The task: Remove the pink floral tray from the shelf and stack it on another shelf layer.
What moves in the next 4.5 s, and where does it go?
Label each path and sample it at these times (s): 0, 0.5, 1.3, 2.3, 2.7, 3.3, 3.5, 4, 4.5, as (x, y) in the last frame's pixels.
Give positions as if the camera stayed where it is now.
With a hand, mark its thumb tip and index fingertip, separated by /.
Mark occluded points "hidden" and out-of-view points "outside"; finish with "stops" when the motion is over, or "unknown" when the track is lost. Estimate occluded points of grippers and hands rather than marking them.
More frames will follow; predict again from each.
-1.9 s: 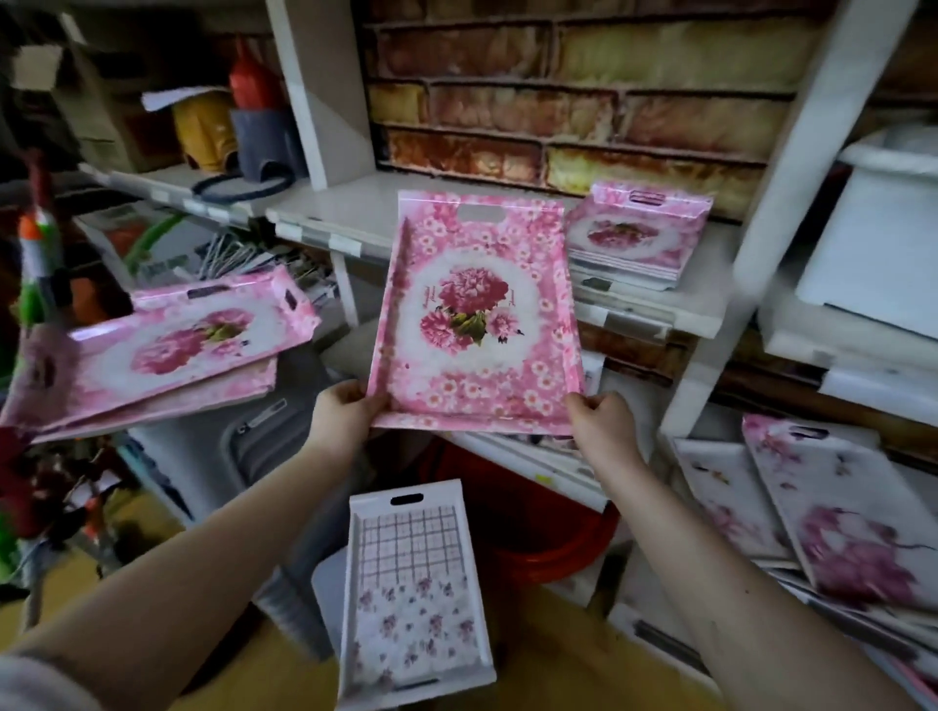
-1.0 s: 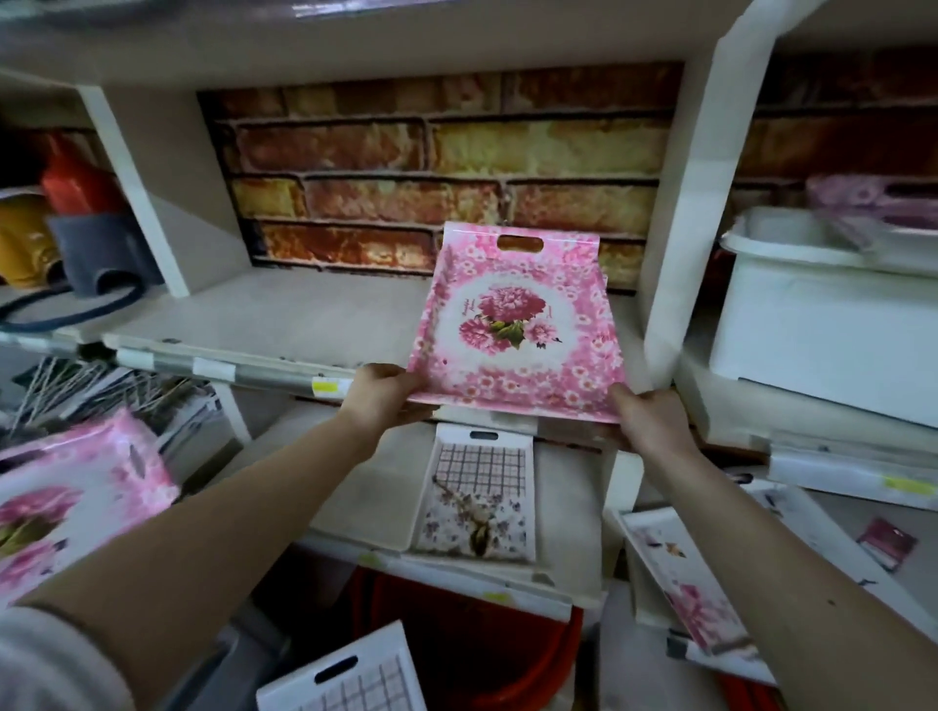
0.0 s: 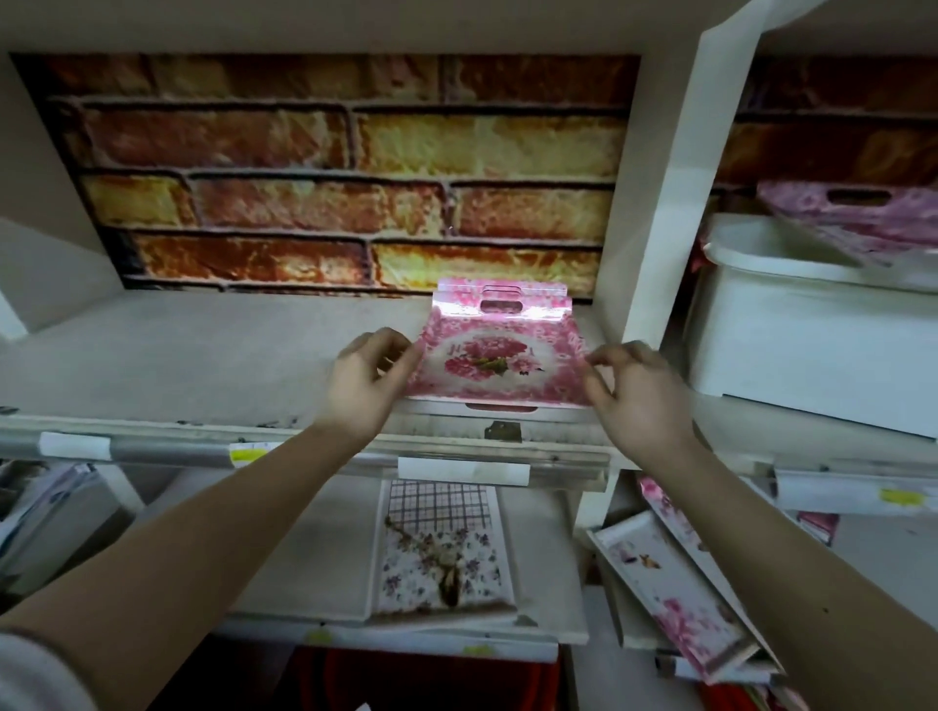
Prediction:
large pink peony tray: (865, 223) (865, 223) (865, 223) (865, 223) (865, 223) (865, 223) (865, 223) outside outside
left hand: (418, 348)/(413, 360) (460, 379)/(445, 380) (458, 390)/(446, 387) (777, 376)/(793, 371) outside outside outside/(903, 275) outside/(878, 265) (896, 275)/(922, 276)
right hand: (581, 361)/(588, 363) (539, 379)/(540, 377) (539, 399)/(554, 376) outside/(935, 382) outside outside outside outside outside

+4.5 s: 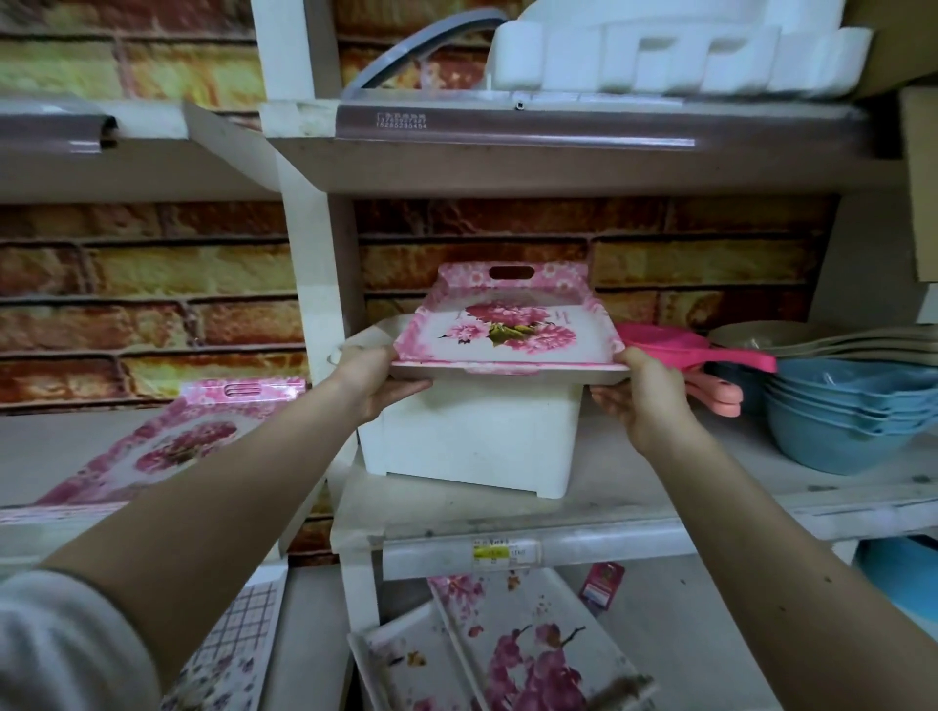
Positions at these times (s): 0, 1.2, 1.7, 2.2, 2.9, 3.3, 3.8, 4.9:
large pink peony tray: (510, 325) (424, 384) (154, 438) outside outside outside outside outside
left hand: (402, 362)/(414, 362) (247, 581)/(255, 562) outside unknown
right hand: (612, 354)/(604, 357) (568, 536)/(576, 583) (227, 629)/outside outside outside outside outside outside

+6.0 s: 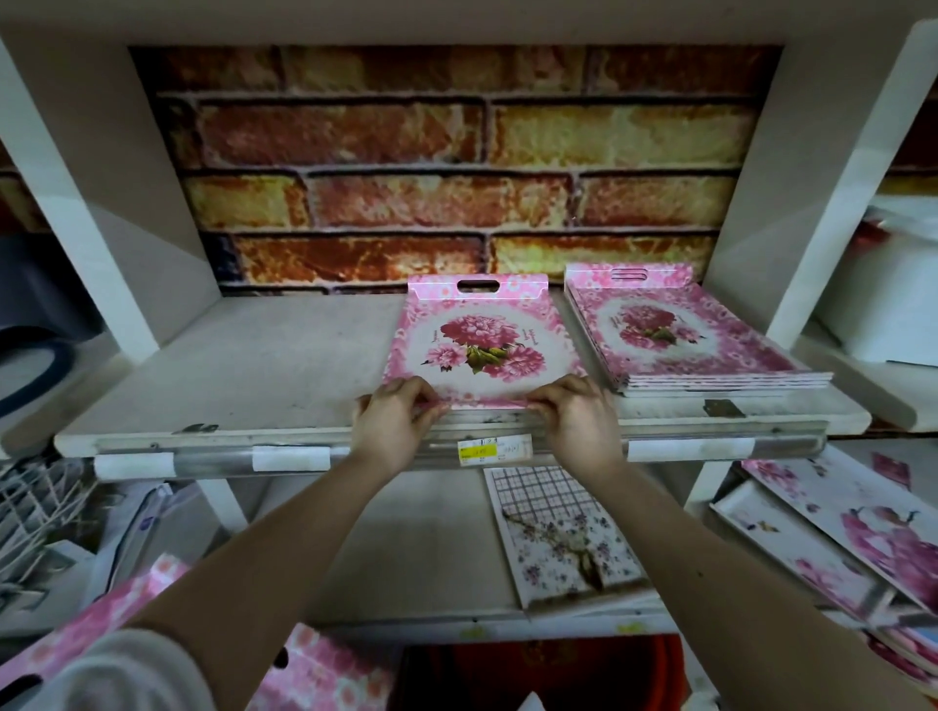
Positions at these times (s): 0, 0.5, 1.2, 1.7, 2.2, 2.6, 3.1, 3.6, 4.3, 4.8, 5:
large pink peony tray: (481, 344) (480, 343) (501, 348) stops
left hand: (443, 400)/(430, 398) (438, 392)/(424, 381) (766, 492)/(754, 499) outside outside outside outside outside outside outside outside
right hand: (536, 398)/(528, 396) (535, 402)/(537, 378) (872, 537)/(846, 496) outside outside outside outside outside outside outside outside

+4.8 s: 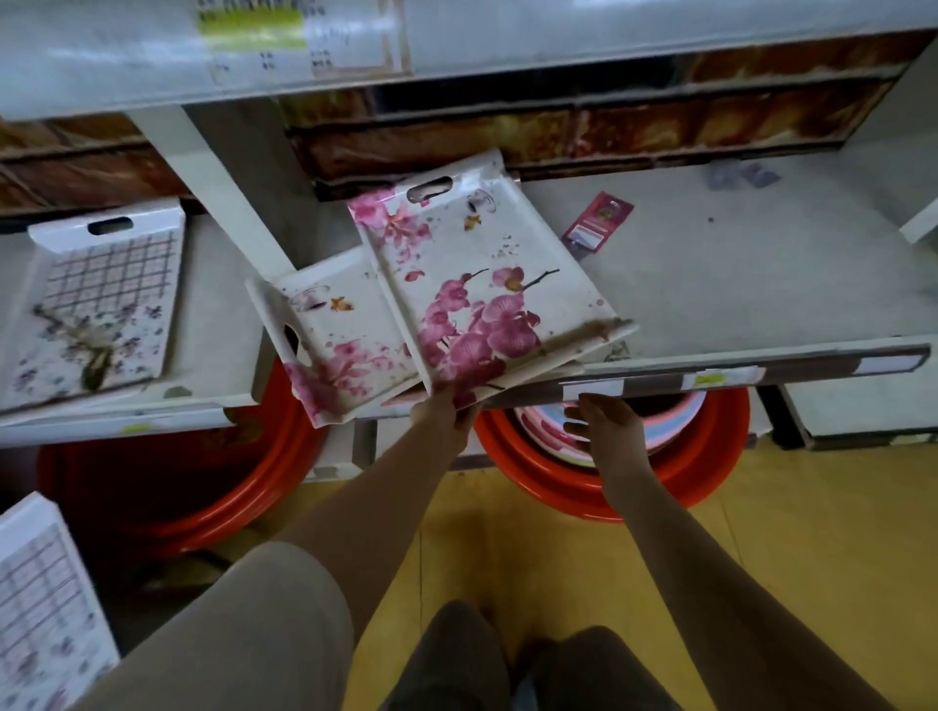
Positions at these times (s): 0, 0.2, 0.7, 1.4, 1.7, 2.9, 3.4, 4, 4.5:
large white orchid tray: (481, 284) (481, 290) (493, 315) (471, 337) (493, 356) outside hidden hidden hidden
left hand: (467, 384)/(463, 388) (455, 404)/(453, 396) (426, 433)/(423, 432) (355, 451)/(355, 438) (363, 494)/(352, 494) unknown
right hand: (583, 400)/(574, 395) (588, 399)/(577, 393) (598, 391)/(606, 391) (615, 414)/(593, 418) (650, 454)/(651, 467) outside unknown

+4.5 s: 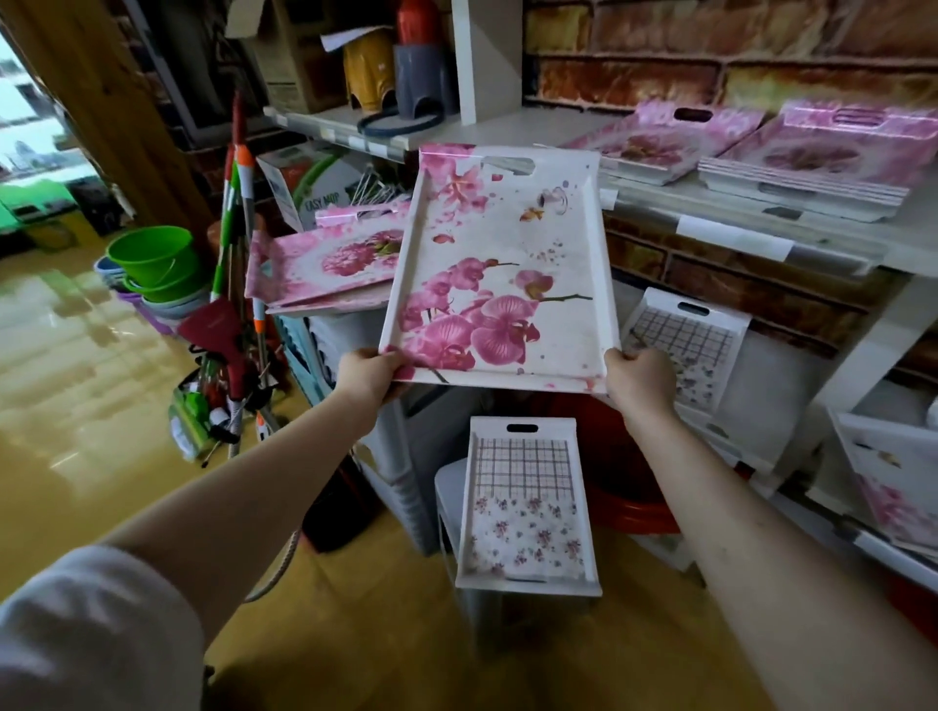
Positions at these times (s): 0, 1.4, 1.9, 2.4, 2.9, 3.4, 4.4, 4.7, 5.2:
large white orchid tray: (503, 268) (580, 186) (615, 149) (641, 150) (646, 155) (643, 158) (654, 151) stops
left hand: (409, 355)/(404, 358) (435, 206)/(434, 213) (476, 162)/(477, 165) (513, 155)/(511, 154) (524, 141)/(522, 142) (538, 110)/(535, 118) (566, 146)/(563, 145) stops
right hand: (613, 354)/(607, 376) (602, 248)/(585, 266) (614, 185)/(605, 202) (643, 162)/(625, 174) (659, 147)/(643, 163) (651, 134)/(652, 154) (622, 145)/(627, 153) (625, 154)/(631, 158) (620, 155)/(634, 153)

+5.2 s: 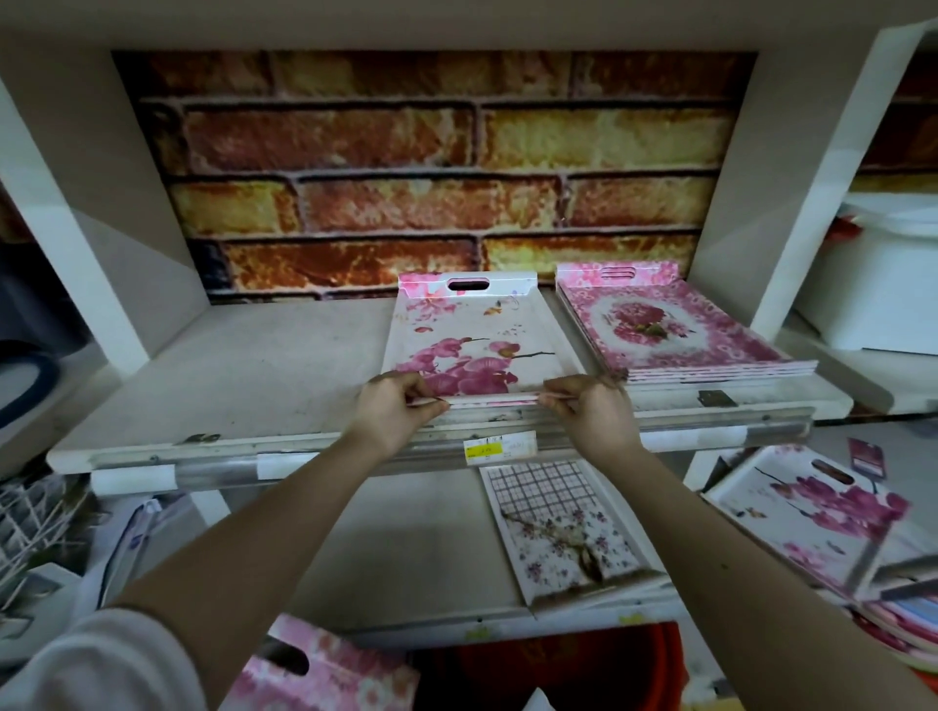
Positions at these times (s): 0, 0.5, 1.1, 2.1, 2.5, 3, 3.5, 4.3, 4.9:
small white orchid tray: (806, 510) (806, 510) (806, 510) (806, 510) (806, 510) (806, 510) (806, 510) (817, 516) (857, 533)
left hand: (446, 403)/(429, 402) (519, 421)/(506, 424) outside outside outside outside outside (830, 588)/(839, 596) outside
right hand: (542, 399)/(545, 385) (648, 454)/(635, 430) outside outside outside outside outside outside outside

